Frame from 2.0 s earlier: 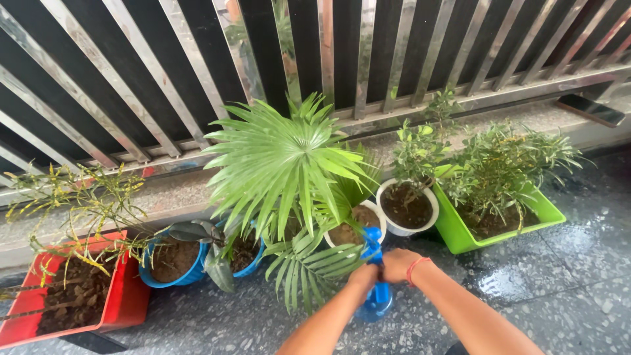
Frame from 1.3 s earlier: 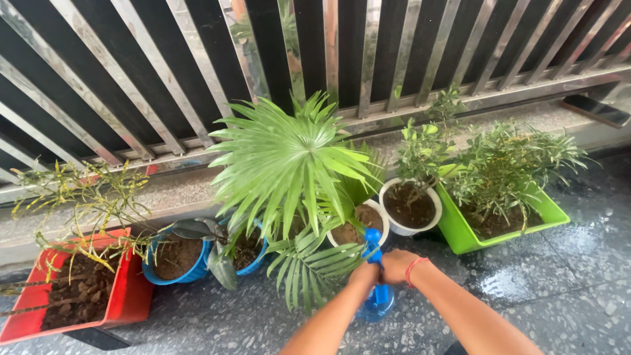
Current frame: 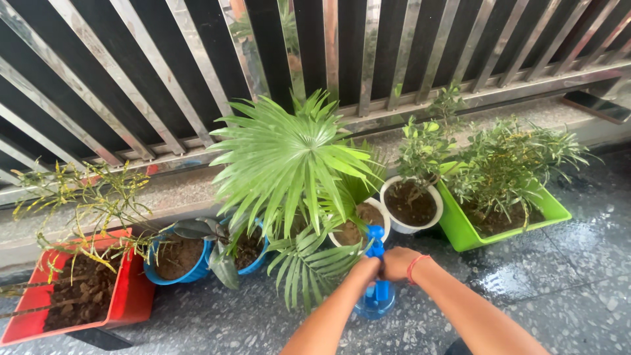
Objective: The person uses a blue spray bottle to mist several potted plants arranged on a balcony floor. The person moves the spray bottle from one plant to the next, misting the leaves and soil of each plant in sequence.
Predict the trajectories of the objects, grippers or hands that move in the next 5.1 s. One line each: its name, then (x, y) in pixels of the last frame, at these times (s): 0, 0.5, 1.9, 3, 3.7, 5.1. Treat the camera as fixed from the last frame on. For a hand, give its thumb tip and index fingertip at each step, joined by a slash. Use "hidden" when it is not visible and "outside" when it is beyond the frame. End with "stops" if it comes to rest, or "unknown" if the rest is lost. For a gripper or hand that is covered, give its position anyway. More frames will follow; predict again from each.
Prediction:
blue spray bottle: (376, 284) (376, 284) (382, 286) (405, 247) (404, 257) (408, 252)
left hand: (383, 262)/(387, 262) (385, 264)/(388, 260) (383, 254)/(387, 255) (405, 221)/(405, 223) (411, 240)/(399, 202) (419, 238)/(402, 207)
right hand: (380, 277)/(388, 271) (381, 278)/(390, 272) (378, 274)/(381, 264) (403, 214)/(398, 222) stops

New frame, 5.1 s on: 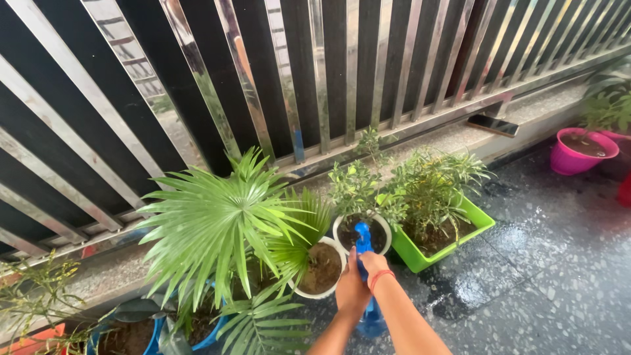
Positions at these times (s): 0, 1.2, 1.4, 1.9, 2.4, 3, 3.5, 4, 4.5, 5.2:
blue spray bottle: (369, 289) (384, 277) (385, 278) (385, 281) (387, 284) (386, 277) stops
left hand: (373, 274)/(352, 246) (401, 281)/(376, 244) (400, 280)/(381, 244) (401, 280)/(389, 247) (397, 282)/(391, 252) (396, 282)/(388, 251) (396, 285)/(389, 251) stops
right hand: (360, 253)/(360, 257) (383, 242)/(381, 246) (389, 246)/(384, 249) stops

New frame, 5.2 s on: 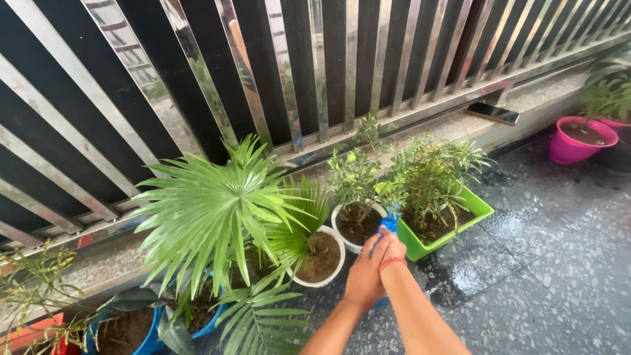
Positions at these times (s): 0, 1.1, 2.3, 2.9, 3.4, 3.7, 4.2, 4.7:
blue spray bottle: (382, 265) (380, 265) (371, 274) (368, 268) stops
right hand: (386, 228)/(384, 235) (385, 229)/(381, 230) (373, 236)/(370, 242) stops

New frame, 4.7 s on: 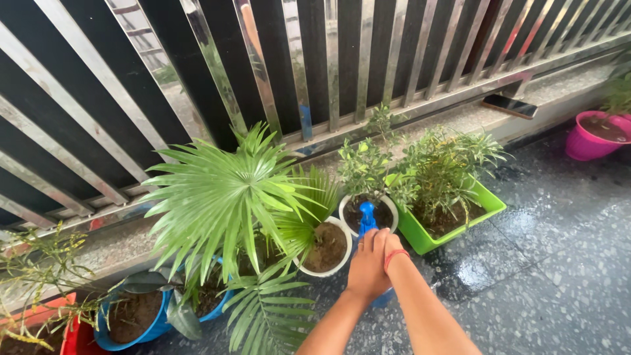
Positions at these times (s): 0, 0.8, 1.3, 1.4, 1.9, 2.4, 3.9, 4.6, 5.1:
left hand: (397, 264)/(385, 228) (396, 263)/(385, 228) (396, 264)/(385, 229) (393, 266)/(385, 230) (396, 264)/(387, 230) (395, 267)/(388, 232) (395, 263)/(370, 228) (393, 266)/(372, 232) (391, 265)/(369, 233)

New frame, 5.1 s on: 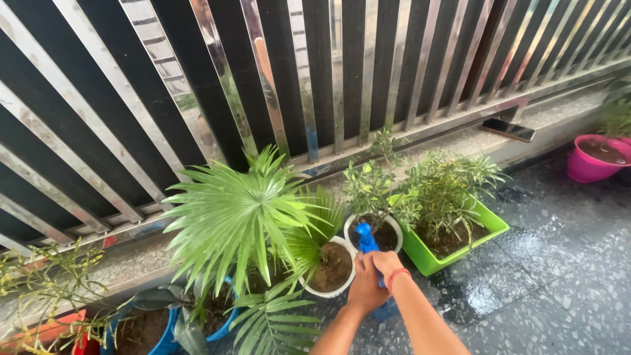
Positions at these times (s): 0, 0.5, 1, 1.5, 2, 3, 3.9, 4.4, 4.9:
blue spray bottle: (376, 279) (377, 282) (378, 284) (373, 286) (370, 292) (367, 294) (368, 287) (368, 286) (371, 291)
left hand: (395, 285)/(373, 252) (397, 287)/(374, 251) (387, 281)/(371, 249) (373, 268)/(359, 248) (357, 251)/(358, 261) (356, 251)/(357, 264) (355, 253)/(360, 262) (355, 254)/(358, 267) (359, 254)/(359, 268)
right hand: (372, 254)/(373, 260) (375, 255)/(372, 261) (374, 253)/(371, 260) (366, 252)/(366, 258) (363, 258)/(360, 265) stops

